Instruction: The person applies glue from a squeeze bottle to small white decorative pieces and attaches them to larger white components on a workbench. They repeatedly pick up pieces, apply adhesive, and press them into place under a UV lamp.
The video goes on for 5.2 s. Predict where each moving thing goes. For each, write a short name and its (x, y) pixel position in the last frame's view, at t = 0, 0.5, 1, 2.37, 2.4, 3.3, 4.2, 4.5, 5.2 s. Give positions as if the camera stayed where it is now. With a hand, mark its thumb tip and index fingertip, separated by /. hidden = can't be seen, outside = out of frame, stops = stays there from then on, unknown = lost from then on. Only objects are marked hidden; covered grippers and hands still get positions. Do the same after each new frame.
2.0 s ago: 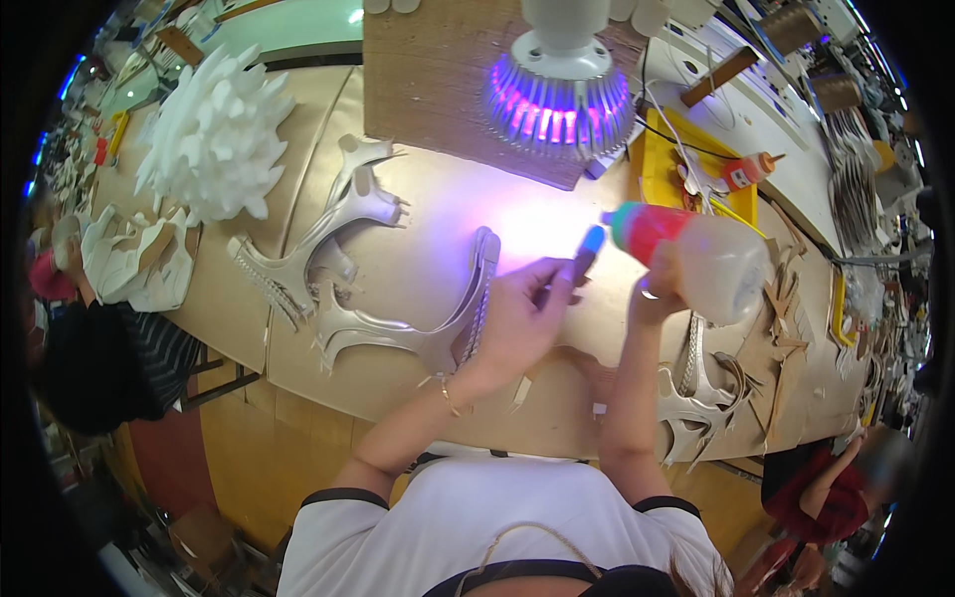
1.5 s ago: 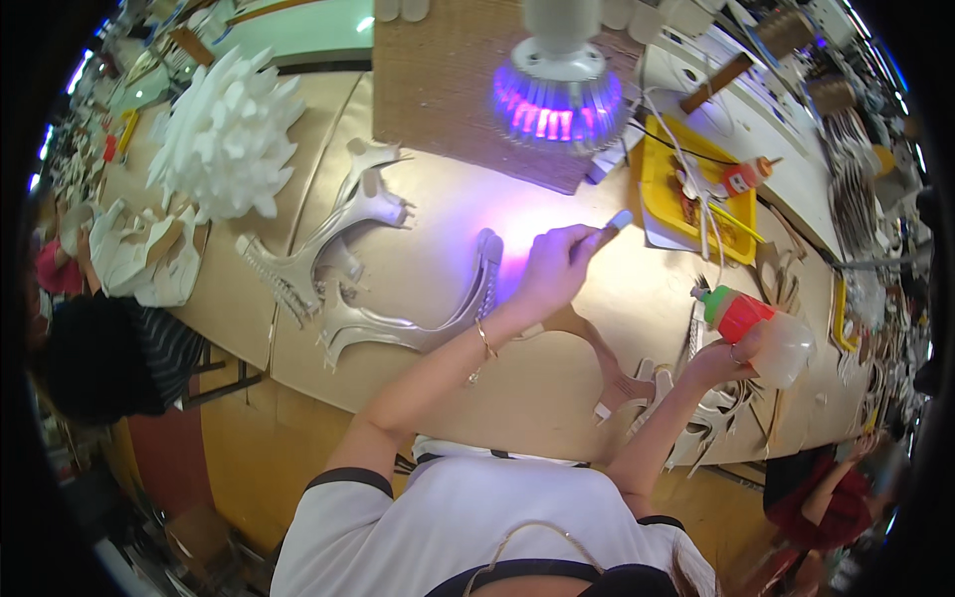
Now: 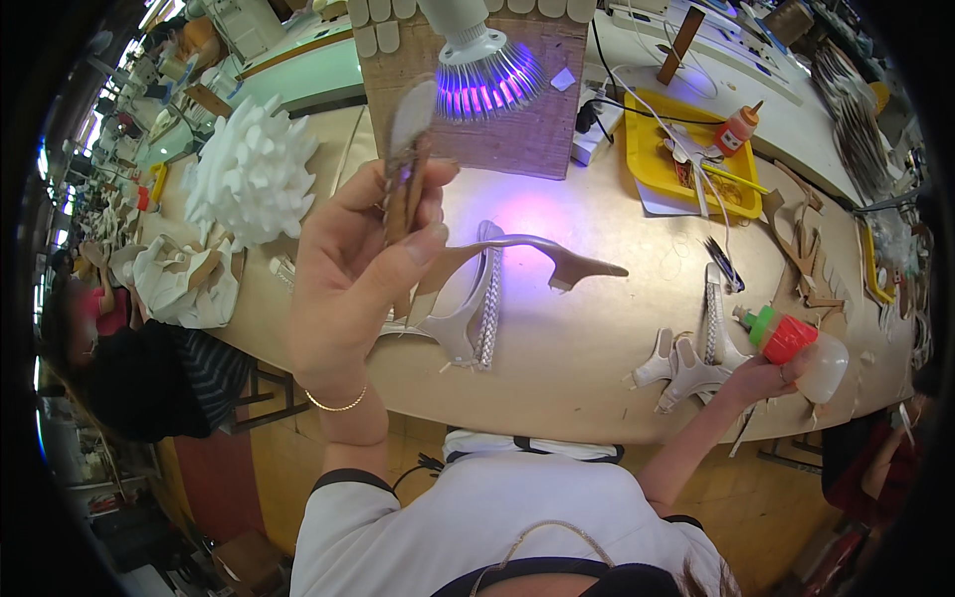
glue squeeze bottle with green cap and red label: (791, 345) (793, 357) (788, 375) (778, 261) (769, 252) stops
silver sandal upper with tan lining: (480, 248) (555, 245) (679, 274) (647, 269) stops
silver sandal upper with tan lining: (813, 291) (813, 291) (813, 291) (813, 291) (813, 291) (807, 382) (663, 470) (552, 358) (553, 315)
left hand: (436, 239)/(438, 165) (637, 274)/(646, 235) (712, 293)/(721, 235) (558, 250)/(543, 212) (557, 259)/(543, 221) (568, 332)/(572, 308) (593, 374)/(622, 325) (510, 255)/(519, 231) (507, 226)/(526, 221)
right hand: (808, 350)/(811, 348) (806, 361)/(810, 364) (806, 382)/(811, 385) (780, 273)/(776, 249) (778, 268)/(772, 244) (826, 284)/(838, 308) (730, 444)/(747, 419) (498, 287)/(499, 293) (510, 259)/(523, 250)

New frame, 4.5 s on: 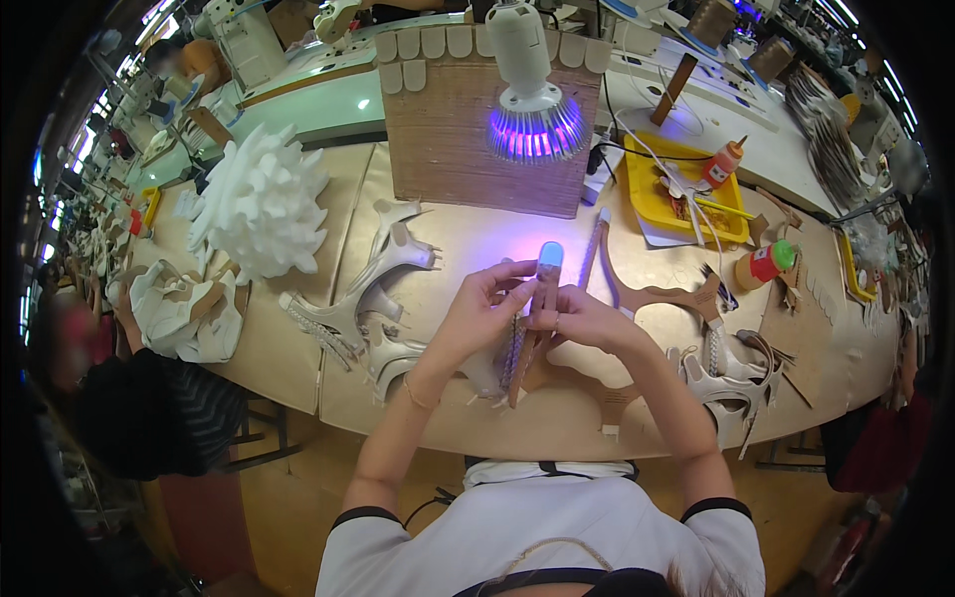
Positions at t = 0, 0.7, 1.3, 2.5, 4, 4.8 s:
silver sandal upper with tan lining: (657, 296) (657, 296) (657, 296) (657, 296) (664, 279) (660, 265)
silver sandal upper with tan lining: (579, 382) (573, 346) (579, 349) (557, 275) (555, 287) (560, 311)
small rounded off-white tab: (597, 57) (597, 57) (598, 60) (602, 55) (572, 209) (547, 210)
left hand: (538, 289)/(541, 266) (526, 262)/(541, 258) (547, 282)/(550, 270) (536, 198)/(535, 178) (532, 235)/(535, 217) (533, 236)/(542, 234)
right hand: (525, 320)/(523, 325) (531, 293)/(540, 285) (603, 75)/(618, 90) (615, 58)/(604, 62) (582, 222)/(585, 218) (571, 220)/(570, 203)

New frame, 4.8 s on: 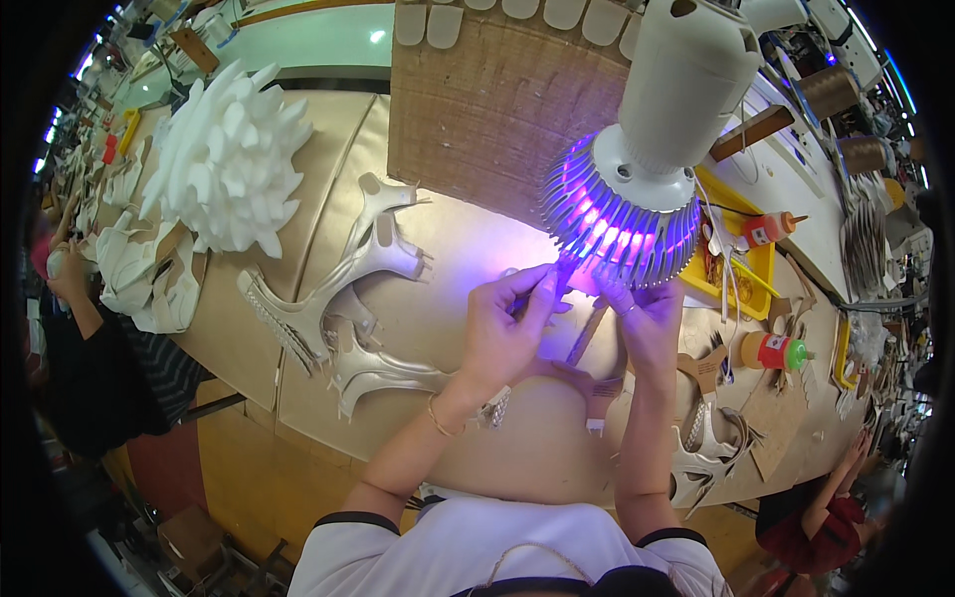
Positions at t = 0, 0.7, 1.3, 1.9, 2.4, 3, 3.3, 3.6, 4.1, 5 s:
silver sandal upper with tan lining: (558, 370) (577, 394) (573, 413) (651, 530) (628, 530) (598, 389) (597, 434) (588, 418) (582, 400) (578, 403)
small rounded off-white tab: (585, 279) hidden hidden (662, 423) (538, 330) (550, 243) (550, 258) (545, 262) (537, 272) hidden
left hand: (552, 281)/(561, 276) (553, 319)/(575, 306) (555, 352)/(567, 324) (642, 439)/(654, 401) (537, 341)/(538, 316) (544, 261)/(535, 232) (542, 280)/(535, 242) (535, 284)/(528, 242) (531, 276)/(524, 244) (532, 280)/(527, 255)
right hand: (604, 279)/(608, 254) (617, 311)/(615, 300) (597, 378)/(600, 359) (743, 548)/(739, 526) (655, 480)/(640, 479) (629, 269)/(617, 287) (583, 325)/(571, 335) (574, 311)/(569, 323) (566, 293)/(559, 304) (563, 295)/(559, 308)

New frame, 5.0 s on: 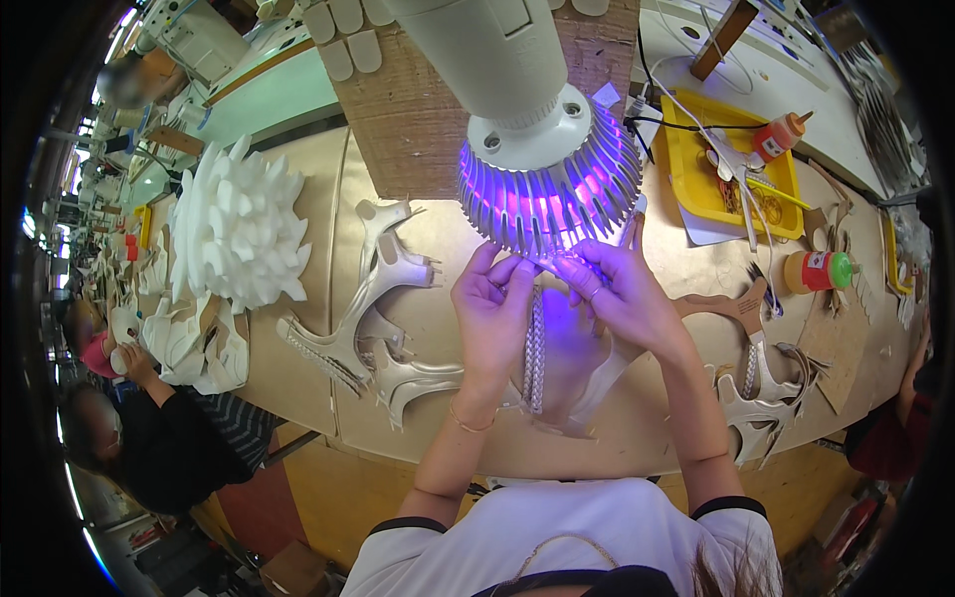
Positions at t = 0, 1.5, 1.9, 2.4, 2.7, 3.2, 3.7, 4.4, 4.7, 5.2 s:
silver sandal upper with tan lining: (606, 373) (616, 387) (616, 389) (618, 392) (613, 393) (616, 389) (627, 387) (631, 407) (633, 418) (682, 432)
small rounded off-white tab: hidden (527, 265) (527, 267) (517, 270) (510, 272) (528, 260) (542, 271) (551, 286) (567, 290) (729, 264)
left hand: (528, 260)/(519, 237) (501, 269)/(523, 252) (492, 271)/(522, 255) (516, 268)/(540, 239) (518, 268)/(533, 252) (488, 259)/(520, 236) (502, 283)/(535, 261) (511, 280)/(544, 275) (535, 282)/(580, 282) (645, 454)/(653, 405)
right hand: (563, 267)/(567, 280) (568, 291)/(574, 311) (566, 292)/(573, 316) (559, 301)/(561, 314) (549, 304)/(551, 315) (564, 289)/(568, 312) (577, 298)/(575, 319) (579, 315)/(578, 326) (589, 326)/(584, 336) (709, 345)/(689, 342)

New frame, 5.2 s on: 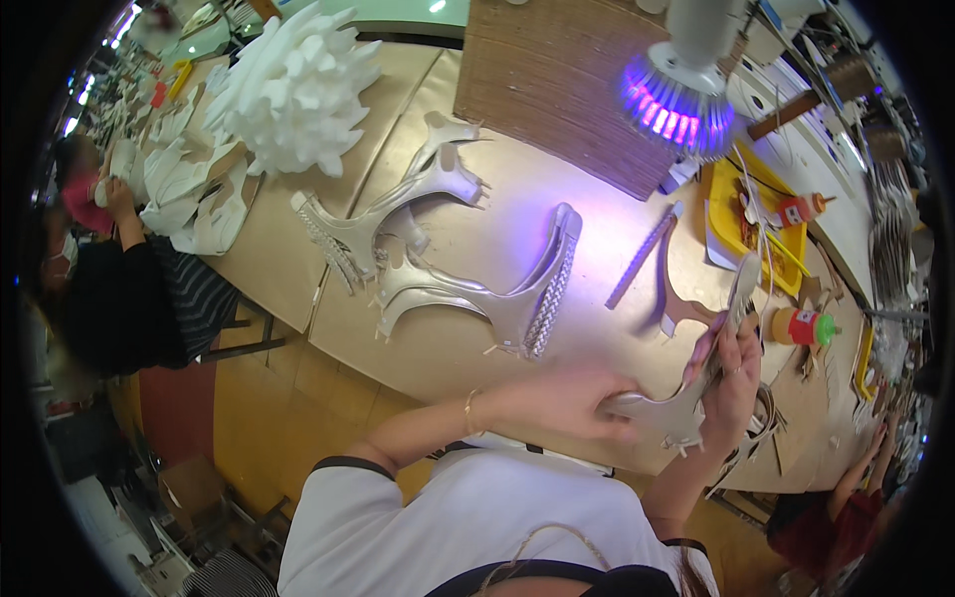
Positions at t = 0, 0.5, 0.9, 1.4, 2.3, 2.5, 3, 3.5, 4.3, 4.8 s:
silver sandal upper with tan lining: (675, 412) (498, 305) stops
silver sandal upper with tan lining: hidden hidden (828, 343) (828, 343) (837, 379) (851, 428) (789, 492) (743, 490) (694, 368) (702, 362)
small rounded off-white tab: (749, 269) (521, 202) stops
left hand: (639, 423)/(648, 384) (435, 327)/(436, 269) (559, 314)/(569, 275) (590, 373)/(604, 348) (601, 372)/(618, 349) (602, 385)/(619, 360) (605, 397)/(627, 371) (527, 67)/(534, 68) (640, 39)/(630, 20) (507, 3)/(510, 17)
right hand: (724, 325)/(704, 322) (585, 281)/(605, 262) (714, 345)/(719, 334) (829, 375)/(825, 377) (862, 384)/(859, 379) (886, 440)/(886, 426) (833, 555)/(849, 504) (774, 451)/(774, 426) (650, 331)/(638, 320) (641, 316)/(628, 309)

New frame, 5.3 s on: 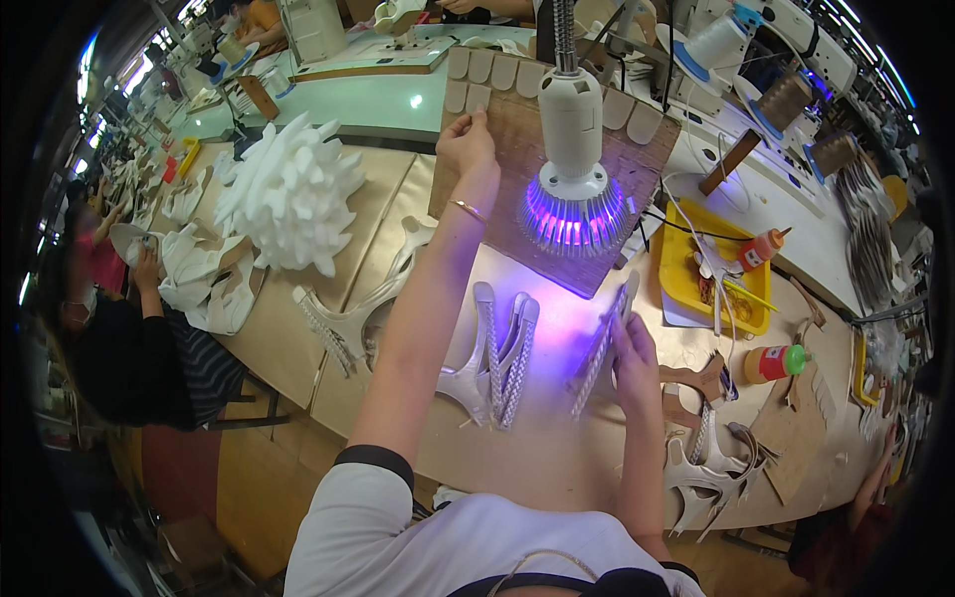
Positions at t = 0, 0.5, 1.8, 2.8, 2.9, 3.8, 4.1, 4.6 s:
silver sandal upper with tan lining: (666, 400) (622, 368) (651, 359) (649, 350) (649, 351) (646, 348) stops
small rounded off-white tab: (477, 100) (507, 110) (573, 288) (573, 273) stops
left hand: (478, 108)/(476, 119) (495, 126)/(487, 129) (563, 295)/(562, 262) (549, 294)/(547, 276) (546, 298)/(546, 275) (556, 318)/(542, 263) (550, 328)/(534, 266) (550, 327)/(531, 261)
right hand: (613, 320)/(605, 316) (594, 280)/(594, 264) (582, 351)/(577, 344) (567, 333)/(565, 334) (567, 334)/(565, 337) (575, 332)/(564, 342) (572, 339)/(569, 355) (571, 343)/(567, 355)

